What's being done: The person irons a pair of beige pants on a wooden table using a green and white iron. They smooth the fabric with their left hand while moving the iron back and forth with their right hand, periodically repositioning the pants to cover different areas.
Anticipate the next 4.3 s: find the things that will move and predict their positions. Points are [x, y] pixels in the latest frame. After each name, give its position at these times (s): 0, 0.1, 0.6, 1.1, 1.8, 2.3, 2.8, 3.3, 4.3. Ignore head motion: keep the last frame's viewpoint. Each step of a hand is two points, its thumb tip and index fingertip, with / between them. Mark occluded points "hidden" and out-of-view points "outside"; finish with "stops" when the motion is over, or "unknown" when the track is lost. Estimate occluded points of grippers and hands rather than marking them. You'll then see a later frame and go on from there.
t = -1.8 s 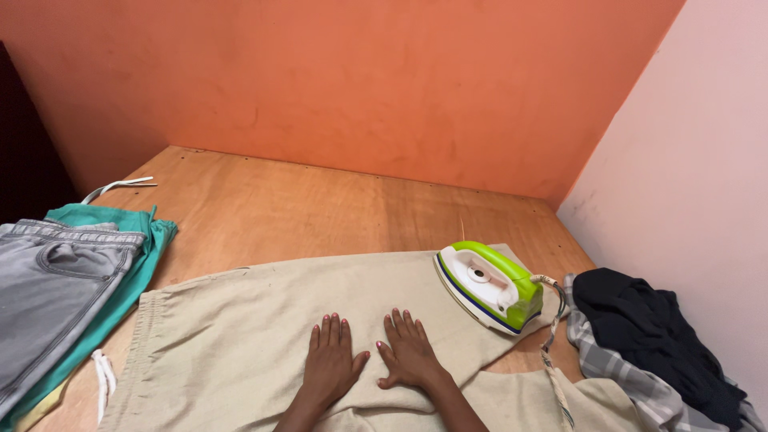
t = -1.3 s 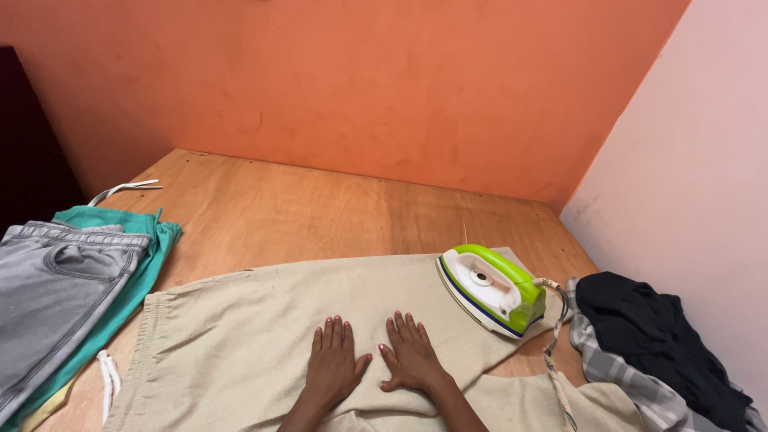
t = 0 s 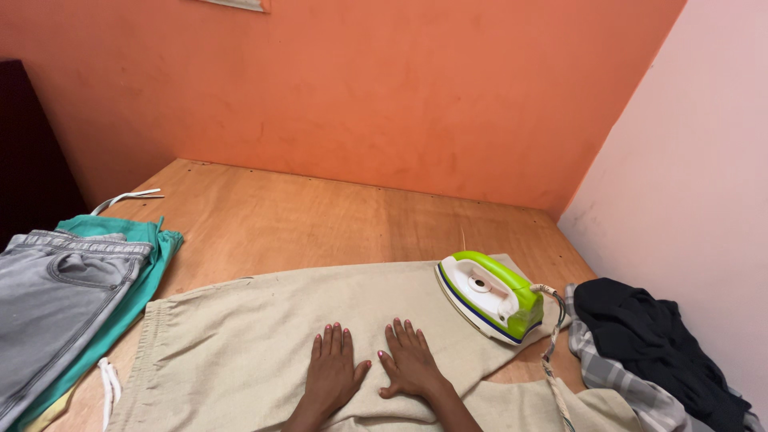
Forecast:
green and white iron: [488, 296] [488, 296] [488, 296] [488, 296] [438, 312] [416, 313] [374, 330] [361, 314] [374, 303]
left hand: [368, 362]/[344, 330] [368, 362]/[344, 331] [368, 363]/[344, 331] [367, 364]/[343, 332] [377, 376]/[333, 332] [370, 381]/[321, 339] [302, 386]/[258, 340] [289, 375]/[238, 337] [290, 353]/[239, 325]
right hand: [378, 379]/[392, 328] [378, 378]/[392, 328] [377, 380]/[392, 328] [417, 322]/[437, 289] [448, 297]/[449, 269] [415, 301]/[419, 270] [381, 315]/[373, 286] [366, 296]/[363, 271] [377, 286]/[386, 267]

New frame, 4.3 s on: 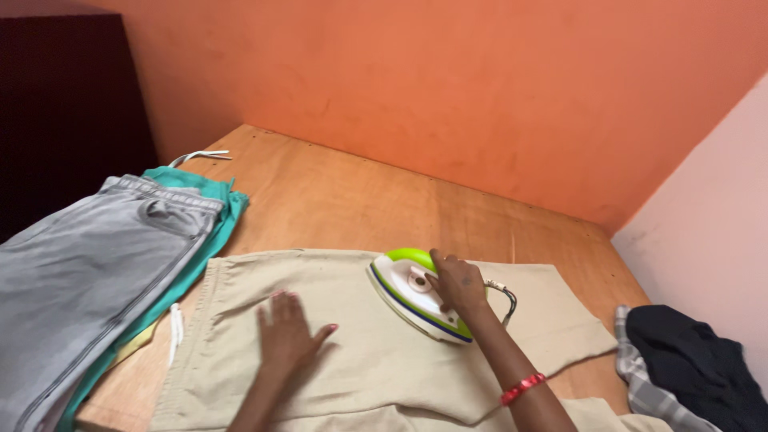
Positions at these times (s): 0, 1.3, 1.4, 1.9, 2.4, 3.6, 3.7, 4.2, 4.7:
green and white iron: [422, 294] [575, 316] [568, 320] [458, 346] [479, 331] [575, 324] [580, 332] [589, 336] [457, 333]
left hand: [336, 327]/[290, 291] [367, 324]/[329, 288] [367, 325]/[330, 289] [351, 319]/[333, 287] [438, 378]/[410, 329] [440, 387]/[406, 334] [439, 387]/[405, 334] [444, 389]/[406, 332] [437, 363]/[385, 308]
right hand: [427, 277]/[438, 260] [575, 300]/[596, 295] [571, 301]/[589, 292] [468, 338]/[475, 301] [484, 315]/[496, 296] [584, 307]/[597, 297] [585, 312]/[597, 301] [595, 336]/[609, 314] [464, 315]/[470, 297]

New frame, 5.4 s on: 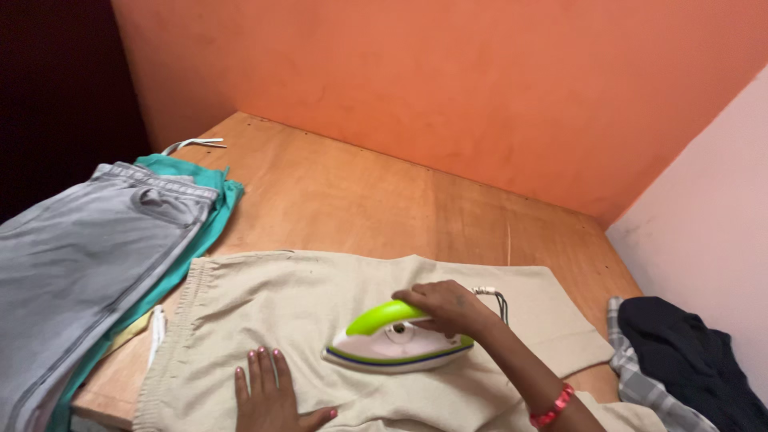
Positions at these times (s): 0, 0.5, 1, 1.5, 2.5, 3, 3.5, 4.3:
green and white iron: [400, 337] [395, 296] [305, 315] [335, 277] [476, 305] [446, 342] [508, 298] [569, 316]
left hand: [332, 412]/[272, 348] [342, 402]/[261, 339] [332, 386]/[247, 350] [280, 307]/[249, 280] [286, 297]/[248, 264] [378, 342]/[362, 310] [393, 345]/[361, 304] unknown
right hand: [410, 320]/[397, 296] [400, 279]/[404, 259] [306, 299]/[306, 274] [339, 258]/[347, 247] [483, 284]/[492, 272] [455, 320]/[460, 302] [513, 278]/[528, 269] [580, 311]/[598, 297]

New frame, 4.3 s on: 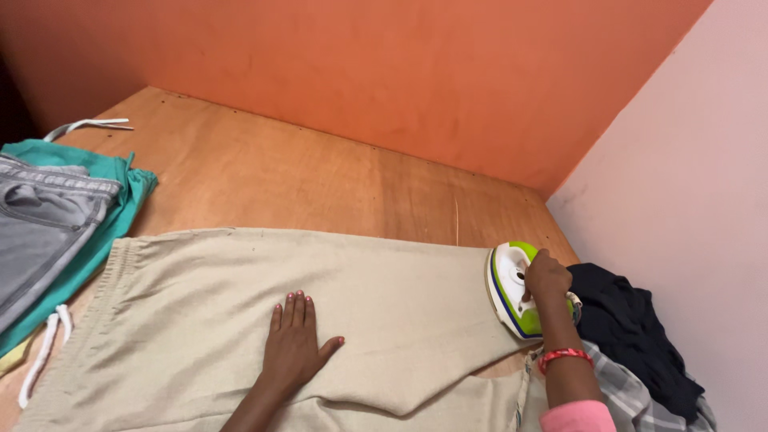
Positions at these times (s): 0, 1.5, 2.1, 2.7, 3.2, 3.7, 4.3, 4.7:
green and white iron: [520, 289] [496, 315] [532, 306] [482, 327] [404, 323] [484, 305] [519, 306] [520, 308]
right hand: [530, 284]/[546, 269] [501, 294]/[514, 287] [543, 289]/[554, 281] [490, 314]/[504, 290] [411, 302]/[420, 290] [492, 284]/[502, 275] [526, 296]/[539, 281] [528, 293]/[544, 280]

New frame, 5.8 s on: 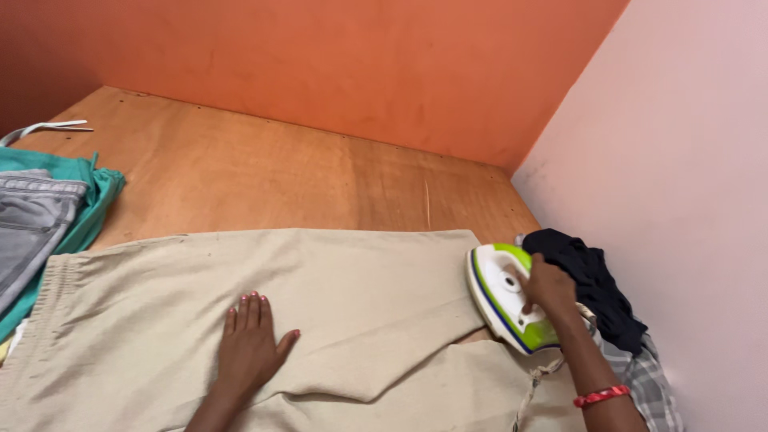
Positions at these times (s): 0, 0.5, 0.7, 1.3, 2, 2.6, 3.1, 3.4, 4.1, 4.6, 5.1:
green and white iron: [511, 296] [562, 314] [545, 327] [541, 319] [510, 322] [522, 327] [550, 319] [529, 324] [275, 377] [195, 360] [297, 300]
beige pants: [274, 341] [269, 345] [271, 343] [299, 274] [277, 261] [239, 275] [251, 286] stops
left hand: [296, 331]/[259, 297] [254, 292]/[216, 264] [266, 298]/[259, 270] [382, 298]/[374, 266] [270, 346]/[226, 301] [173, 263]/[165, 252] [479, 344]/[459, 295] [444, 362]/[439, 311] outside/[94, 386] outside/[43, 393] [197, 355]/[150, 321]
right hand: [513, 276]/[537, 269] [573, 300]/[596, 289] [559, 311]/[581, 291] [561, 317]/[575, 281] [533, 319]/[540, 283] [549, 349]/[550, 278] [566, 306]/[585, 278] [548, 324]/[561, 277] [279, 357]/[270, 320] [209, 339]/[192, 308] [296, 281]/[307, 261]

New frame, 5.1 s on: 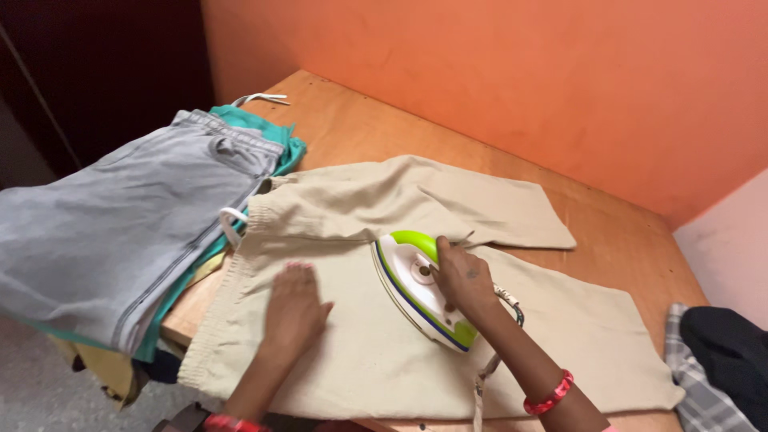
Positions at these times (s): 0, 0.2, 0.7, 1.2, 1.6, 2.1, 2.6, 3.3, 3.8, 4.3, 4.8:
green and white iron: [426, 287] [451, 302] [500, 317] [567, 312] [562, 332] [634, 331] [629, 323] [601, 321] [596, 351] [602, 350] [576, 307]
left hand: [332, 305]/[306, 266] [371, 283]/[349, 246] [358, 299]/[333, 260] [356, 293]/[332, 253] [458, 301]/[438, 257] [451, 298]/[430, 259] [451, 298]/[429, 257] [448, 299]/[427, 258] [445, 296]/[423, 255] [411, 324]/[387, 275] [372, 331]/[347, 285]
right hand: [429, 270]/[442, 255] [461, 285]/[471, 264] [508, 300]/[514, 281] [581, 290]/[592, 280] [578, 312]/[584, 289] [644, 311]/[666, 310] [642, 303]/[664, 306] [613, 314]/[629, 296] [609, 339]/[613, 322] [612, 339]/[620, 324] [575, 289]/[602, 278]

